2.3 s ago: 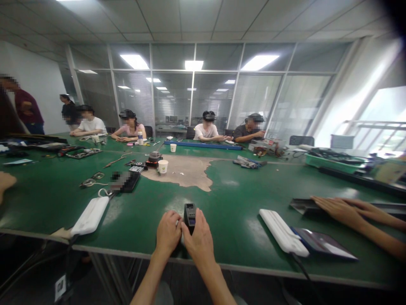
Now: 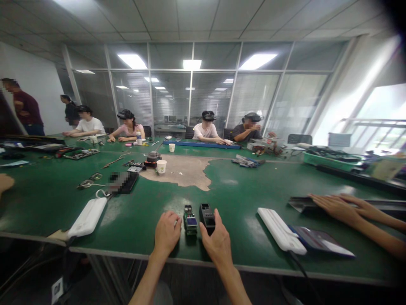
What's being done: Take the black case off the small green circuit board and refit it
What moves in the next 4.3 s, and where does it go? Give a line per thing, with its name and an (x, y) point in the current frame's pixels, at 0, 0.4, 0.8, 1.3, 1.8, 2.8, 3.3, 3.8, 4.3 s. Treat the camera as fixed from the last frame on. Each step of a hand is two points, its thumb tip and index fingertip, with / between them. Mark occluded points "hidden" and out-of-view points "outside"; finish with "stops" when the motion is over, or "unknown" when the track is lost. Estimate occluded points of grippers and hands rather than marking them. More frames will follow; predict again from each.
black plastic case: (207, 217) (207, 217) (205, 210) (190, 212) (189, 218) (197, 208) (208, 216) stops
right hand: (204, 223)/(217, 210) (204, 225)/(217, 211) (203, 215)/(214, 202) (187, 217)/(199, 202) (185, 227)/(199, 211) (195, 213)/(209, 199) (206, 221)/(218, 209) (204, 224)/(217, 211) (206, 220)/(217, 208)

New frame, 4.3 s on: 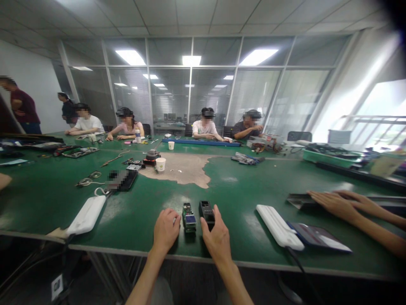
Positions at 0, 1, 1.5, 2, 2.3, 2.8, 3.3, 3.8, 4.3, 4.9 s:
black plastic case: (207, 214) (187, 210) (187, 214) (188, 211) (203, 206) (205, 214) (205, 214) (195, 207) (187, 209) (187, 215)
right hand: (204, 217)/(216, 205) (186, 214)/(196, 198) (183, 221)/(196, 206) (186, 216)/(196, 203) (201, 210)/(213, 198) (205, 217)/(215, 206) (203, 219)/(214, 205) (195, 210)/(206, 195) (185, 213)/(195, 198) (182, 219)/(195, 205)

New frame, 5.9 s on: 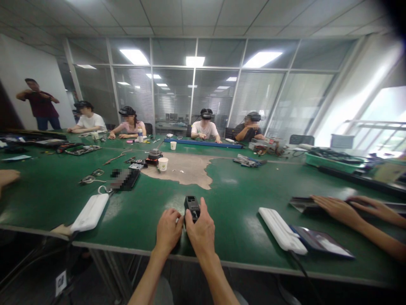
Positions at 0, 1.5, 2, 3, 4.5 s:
black plastic case: (192, 208) (209, 216) (197, 210) (191, 216) (207, 213)
right hand: (191, 211)/(204, 198) (208, 219)/(217, 207) (196, 212)/(206, 198) (188, 220)/(199, 206) (207, 213)/(217, 203)

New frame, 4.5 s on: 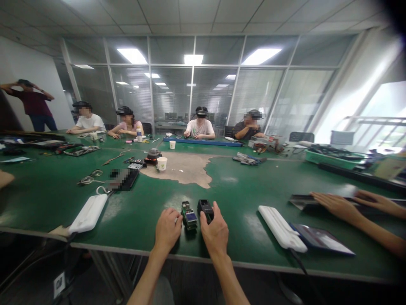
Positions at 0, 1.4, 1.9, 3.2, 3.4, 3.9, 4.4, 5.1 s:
black plastic case: (206, 212) (199, 202) (190, 205) (191, 216) (191, 217) (192, 218) (210, 213) (209, 218)
left hand: (180, 215)/(181, 220) (182, 215)/(184, 215) (181, 216)/(183, 217) (180, 215)/(180, 219) (180, 215)/(181, 210) (183, 216)/(184, 212) stops
right hand: (205, 212)/(216, 202) (198, 204)/(210, 192) (187, 207)/(198, 194) (187, 223)/(198, 214) (188, 224)/(197, 215) (188, 225)/(197, 215) (209, 217)/(216, 210) (206, 223)/(219, 211)

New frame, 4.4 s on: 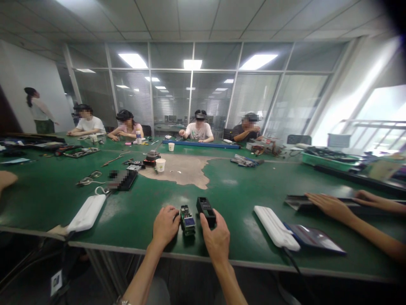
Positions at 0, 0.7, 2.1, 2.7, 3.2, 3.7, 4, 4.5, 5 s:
black plastic case: (206, 212) (205, 217) (188, 213) (187, 218) (187, 219) (200, 204) (206, 216) (206, 220) (204, 219)
right hand: (205, 215)/(212, 209) (202, 221)/(215, 211) (184, 217)/(195, 206) (182, 225)/(196, 210) (184, 226)/(195, 211) (199, 212)/(211, 199) (204, 223)/(215, 211) (204, 224)/(214, 213) (202, 225)/(212, 214)

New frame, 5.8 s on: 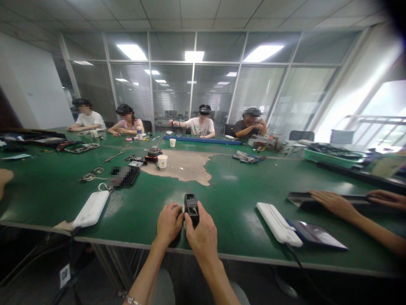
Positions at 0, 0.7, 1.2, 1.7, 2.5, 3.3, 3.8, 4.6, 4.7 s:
black plastic case: (192, 208) (191, 217) (194, 215) (191, 208) (209, 215) (207, 210) (206, 207) (190, 211) (190, 213)
right hand: (189, 215)/(198, 202) (188, 224)/(197, 210) (188, 224)/(201, 211) (189, 215)/(200, 203) (206, 220)/(217, 208) unknown

